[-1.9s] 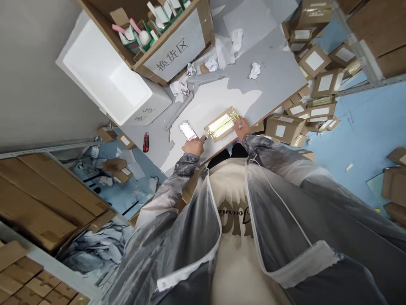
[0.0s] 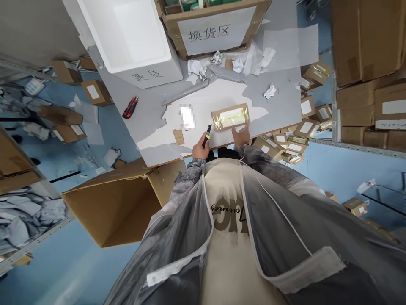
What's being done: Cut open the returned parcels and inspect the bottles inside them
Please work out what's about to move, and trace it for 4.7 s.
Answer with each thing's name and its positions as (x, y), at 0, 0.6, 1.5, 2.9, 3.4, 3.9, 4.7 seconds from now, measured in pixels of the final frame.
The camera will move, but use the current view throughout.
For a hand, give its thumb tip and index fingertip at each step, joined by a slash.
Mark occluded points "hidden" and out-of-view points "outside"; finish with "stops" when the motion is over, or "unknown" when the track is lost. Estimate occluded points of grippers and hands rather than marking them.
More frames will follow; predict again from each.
black and yellow utility knife: (207, 136) (209, 129) (200, 130) hidden (227, 118) stops
crumpled white packing paper: hidden hidden hidden (230, 120) (226, 116) (253, 57) (264, 55)
left hand: (208, 140)/(205, 132) (211, 132)/(207, 125) (203, 135)/(196, 127) (220, 129)/(217, 122) (233, 120)/(232, 114) (239, 83)/(229, 74) (233, 81)/(228, 80)
right hand: (231, 124)/(234, 123) (219, 122)/(221, 106) (220, 117)/(226, 106) unknown

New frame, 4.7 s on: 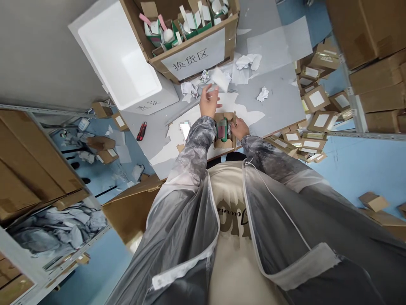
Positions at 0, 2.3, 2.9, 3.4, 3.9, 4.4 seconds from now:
small taped cardboard parcel: (225, 130) (209, 96) stops
green product box: (223, 130) (196, 140) (222, 130) (225, 137) (226, 130) (227, 126)
left hand: (220, 94)/(217, 93) (190, 145)/(175, 134) (209, 131)/(217, 133) unknown
right hand: (232, 123)/(231, 118) (215, 103)/(212, 108) (224, 131)/(225, 119) (226, 134)/(223, 130) (225, 123)/(227, 131) (229, 123)/(229, 132)

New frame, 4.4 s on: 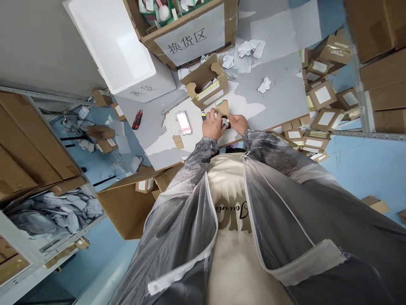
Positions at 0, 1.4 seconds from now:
left hand: (233, 123)/(224, 119) (183, 117)/(181, 119)
right hand: (226, 114)/(226, 123) (218, 124)/(233, 104)

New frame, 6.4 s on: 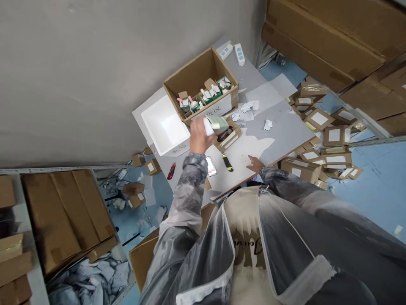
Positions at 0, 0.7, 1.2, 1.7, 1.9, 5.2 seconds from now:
small taped cardboard parcel: (228, 136) (223, 128) (223, 134) (218, 137) (210, 139) outside
green product box: (215, 125) (193, 96) (192, 99) stops
left hand: (217, 130)/(205, 117) (199, 92)/(192, 88) (210, 140)/(204, 140) (215, 145)/(212, 137) (193, 147)/(189, 136) unknown
right hand: (244, 165)/(243, 158) (232, 146)/(223, 140) (232, 124)/(233, 124) (237, 125)/(235, 124) (238, 124)/(233, 117) (179, 244)/(184, 242)

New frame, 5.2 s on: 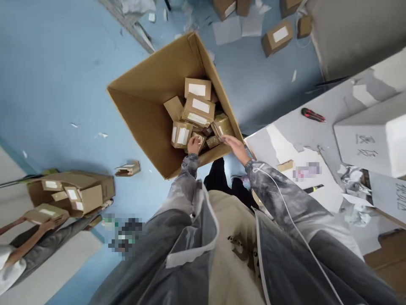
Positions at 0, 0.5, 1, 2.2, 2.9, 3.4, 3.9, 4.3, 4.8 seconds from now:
black and yellow utility knife: (313, 188) (313, 188) (313, 188) (313, 188) (295, 190) (289, 194) (307, 202) (307, 209) (311, 206)
small taped cardboard parcel: (197, 141) (196, 141) (201, 129) (306, 214) (306, 212) (307, 211) (308, 214) (308, 216) (304, 211)
right hand: (225, 137)/(219, 137) (201, 139)/(203, 138) (217, 114)/(222, 120) (314, 219)/(305, 212) unknown

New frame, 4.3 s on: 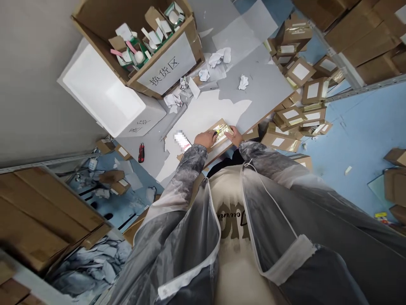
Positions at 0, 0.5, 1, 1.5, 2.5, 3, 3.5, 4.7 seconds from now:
black and yellow utility knife: (215, 135) (210, 136) (214, 134) (197, 155) (201, 154) (201, 159) hidden hidden
small taped cardboard parcel: (219, 138) (217, 139) (218, 137) (215, 136) (215, 142) (214, 139) stops
left hand: (217, 137)/(214, 136) (213, 137)/(209, 135) (212, 139)/(212, 136) (197, 158)/(196, 154) (204, 160)/(200, 152) (203, 164)/(200, 156) (210, 145)/(197, 136) unknown
right hand: (222, 132)/(225, 128) (226, 130)/(225, 128) (225, 128)/(226, 127) (228, 130)/(230, 122) (214, 138)/(209, 130) (213, 139)/(208, 128) (211, 135)/(217, 123) (207, 133)/(199, 129)

